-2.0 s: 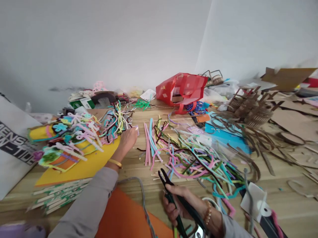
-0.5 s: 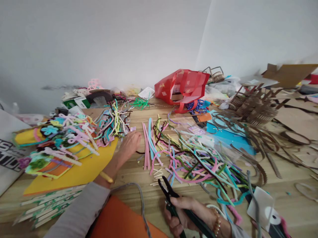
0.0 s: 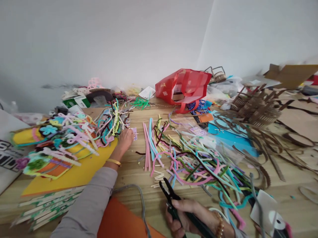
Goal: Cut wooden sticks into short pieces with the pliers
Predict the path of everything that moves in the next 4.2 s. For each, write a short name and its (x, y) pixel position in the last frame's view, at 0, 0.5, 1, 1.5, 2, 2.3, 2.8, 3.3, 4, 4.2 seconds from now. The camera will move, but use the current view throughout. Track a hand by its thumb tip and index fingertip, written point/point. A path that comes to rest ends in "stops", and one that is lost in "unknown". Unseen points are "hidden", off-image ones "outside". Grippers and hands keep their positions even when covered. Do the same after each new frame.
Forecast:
green-handled pliers: (174, 202) (175, 202) (183, 205) (187, 198) (187, 190) (187, 191) (193, 191) (185, 183) (194, 171) (194, 173)
short wooden stick piece: hidden (143, 141) (155, 184) hidden hidden hidden hidden hidden hidden hidden
left hand: (133, 134)/(133, 134) (139, 145)/(141, 145) (152, 185)/(154, 189) (162, 185)/(165, 167) (160, 192)/(166, 181) (156, 193)/(163, 183) (178, 220)/(175, 233) (169, 203)/(169, 215) (158, 198)/(169, 188) (158, 200)/(169, 195)
right hand: (174, 201)/(171, 217) (174, 201)/(171, 223) (184, 194)/(174, 219) (188, 182)/(175, 202) (189, 179)/(177, 195) (190, 179)/(177, 193) (197, 175)/(179, 186) (210, 189)/(169, 179) (210, 173)/(180, 166) (208, 175)/(180, 168)

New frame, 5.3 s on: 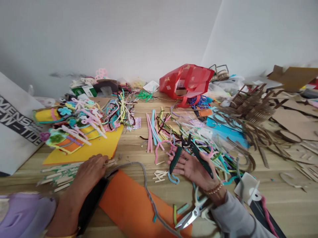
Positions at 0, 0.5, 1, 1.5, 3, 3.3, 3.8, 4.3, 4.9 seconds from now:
green-handled pliers: (187, 151) (187, 151) (193, 150) (174, 188) (172, 191) stops
wooden chopstick: hidden hidden (127, 169) (135, 164) (161, 172) (162, 173) (170, 171) (176, 165) (178, 165)
wooden chopstick: hidden hidden (127, 170) (136, 165) (162, 173) (162, 175) (171, 172) (177, 166) (179, 166)
green-printed chopstick wrapper: hidden hidden (122, 172) (133, 166) (160, 173) (162, 174) (169, 172) (173, 168) (170, 172)
left hand: (105, 164)/(107, 166) (112, 156)/(114, 157) (148, 159)/(150, 157) (152, 155)/(153, 157) (170, 170)/(169, 182) (172, 169)/(173, 180) (170, 170)/(173, 180) (170, 171)/(170, 181) (174, 173)/(173, 182)
right hand: (198, 152)/(176, 151) (197, 152)/(176, 152) (208, 155)/(179, 152) (186, 214)/(171, 173) (179, 159)/(173, 165) (176, 162)/(172, 172) (178, 161)/(172, 166) (187, 154)/(181, 159) (175, 169)/(166, 173)

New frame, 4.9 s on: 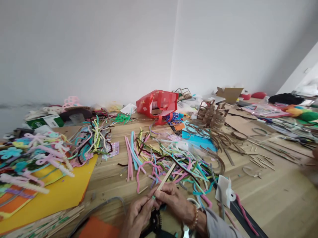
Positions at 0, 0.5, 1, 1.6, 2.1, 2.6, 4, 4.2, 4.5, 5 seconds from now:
green-handled pliers: (157, 223) (157, 223) (157, 223) (157, 223) (157, 223) (157, 223) (164, 227) (167, 226) (161, 204) (153, 195)
wooden chopstick: (160, 188) (162, 188) (173, 169) (174, 186) (174, 211) (157, 202) (128, 200) (127, 201) (130, 200) (130, 223)
wooden chopstick: (161, 188) (163, 188) (173, 171) (176, 186) (175, 210) (159, 208) (130, 202) (129, 203) (131, 203) (131, 225)
green-printed chopstick wrapper: (153, 198) (153, 199) (143, 187) (121, 167) hidden hidden hidden hidden hidden hidden
left hand: (156, 199)/(158, 210) (156, 198)/(158, 209) (140, 188)/(141, 198) (122, 178)/(125, 180) (175, 163)/(175, 138) (161, 188)/(162, 200) (135, 194)/(132, 208) (137, 195)/(136, 208) (137, 192)/(140, 206) (149, 198)/(147, 210)
right hand: (156, 193)/(148, 201) (168, 174)/(160, 184) (187, 156)/(182, 163) (180, 160)/(179, 171) (172, 170)/(171, 184) (167, 177)/(163, 186) (177, 211)/(162, 208) (178, 213)/(162, 208) (162, 204)/(159, 204) (156, 201)/(157, 199)

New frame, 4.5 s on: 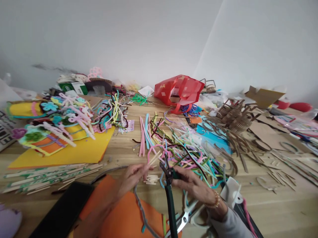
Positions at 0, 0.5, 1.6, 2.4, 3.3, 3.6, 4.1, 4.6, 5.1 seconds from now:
green-handled pliers: (171, 182) (164, 173) (193, 160) (186, 162) (203, 155) (204, 162) (191, 161) (199, 157) (194, 160)
wooden chopstick: (142, 171) (142, 189) (147, 169) (145, 174) (158, 176) (170, 166) (161, 168) (163, 161) (163, 166)
wooden chopstick: (143, 173) (143, 190) (148, 171) (146, 175) (159, 178) (171, 168) (162, 169) (164, 162) (164, 167)
left hand: (150, 167)/(150, 179) (162, 175)/(157, 183) (152, 168)/(150, 177) (151, 173)/(154, 175) (165, 177)/(172, 179) (175, 167)/(178, 171) (155, 169)/(157, 172) (157, 165)/(162, 164) (153, 161)/(156, 161)
right hand: (172, 183)/(168, 182) (166, 179)/(166, 178) (200, 163)/(179, 159) (192, 165)/(175, 162) (217, 161)/(188, 152) (227, 174)/(187, 165) (200, 170)/(180, 164) (212, 161)/(182, 156) (205, 166)/(177, 162)

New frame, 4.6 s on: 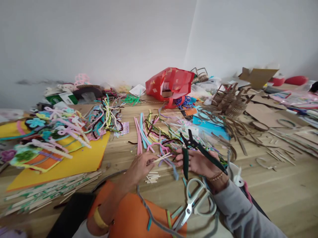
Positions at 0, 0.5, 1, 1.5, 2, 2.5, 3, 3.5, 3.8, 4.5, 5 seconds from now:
green-handled pliers: (194, 150) (189, 154) (186, 155) (186, 156) (186, 156) (186, 156) (186, 156) (187, 154) (181, 164) (178, 167) (176, 168)
wooden chopstick: (160, 159) (160, 164) (159, 164) (159, 164) (159, 164) (159, 163) (159, 161) (162, 144) (164, 147) (165, 151) (164, 153)
wooden chopstick: (161, 160) (161, 165) (160, 165) (161, 169) (161, 169) (161, 168) (162, 167) (159, 167) hidden hidden hidden
short wooden stick piece: hidden hidden hidden hidden hidden (150, 167) (152, 165) (150, 160) (159, 168) (161, 174) (160, 175)
left hand: (155, 163)/(160, 162) (150, 160)/(155, 160) (138, 175)/(140, 177) (146, 178)/(144, 183) (141, 175)/(142, 178) (147, 167)/(149, 169) (149, 167)/(150, 169) (149, 165)/(147, 168) (160, 172)/(157, 175) (163, 178)/(161, 182) (165, 177)/(167, 187)
right hand: (207, 152)/(178, 151) (201, 158)/(174, 158) (199, 160)/(172, 159) (199, 160)/(173, 160) (199, 160)/(174, 161) (199, 160)/(174, 160) (199, 160)/(174, 161) (203, 158)/(174, 159) (200, 178)/(169, 163) (197, 181)/(166, 171) (194, 177)/(162, 174)

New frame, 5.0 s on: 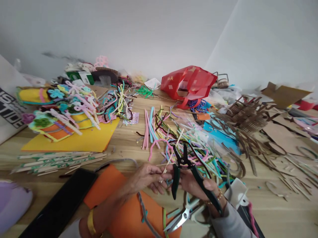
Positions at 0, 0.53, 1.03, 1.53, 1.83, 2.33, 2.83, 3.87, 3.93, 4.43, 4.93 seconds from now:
green-handled pliers: (185, 169) (183, 170) (184, 168) (187, 172) (182, 182) (178, 183) (177, 184) (176, 184) (176, 184) (175, 183) (177, 189)
wooden chopstick: (173, 151) (174, 151) (176, 149) (171, 146) (170, 146) (178, 154) (179, 156) (178, 156) (179, 156) (178, 156) (186, 160)
short wooden stick piece: (164, 172) (164, 172) (164, 170) (157, 165) (156, 165) (161, 173) (162, 174) stops
left hand: (170, 176)/(168, 186) (168, 177)/(168, 182) (169, 174)/(169, 180) (159, 170)/(156, 177) (157, 171)/(154, 178) (161, 178)/(161, 175) (164, 180)/(163, 182) (161, 179)/(161, 174) (161, 179)/(161, 174) (161, 179)/(160, 173) (165, 180)/(159, 188)
right hand: (205, 184)/(169, 172) (204, 187)/(166, 171) (201, 183)/(170, 170) (206, 188)/(176, 175) (194, 194)/(170, 183) (188, 196)/(164, 182) (186, 199)/(164, 182) (184, 203)/(172, 195) (184, 203)/(174, 197) (182, 202)/(170, 193) (183, 209)/(168, 193)

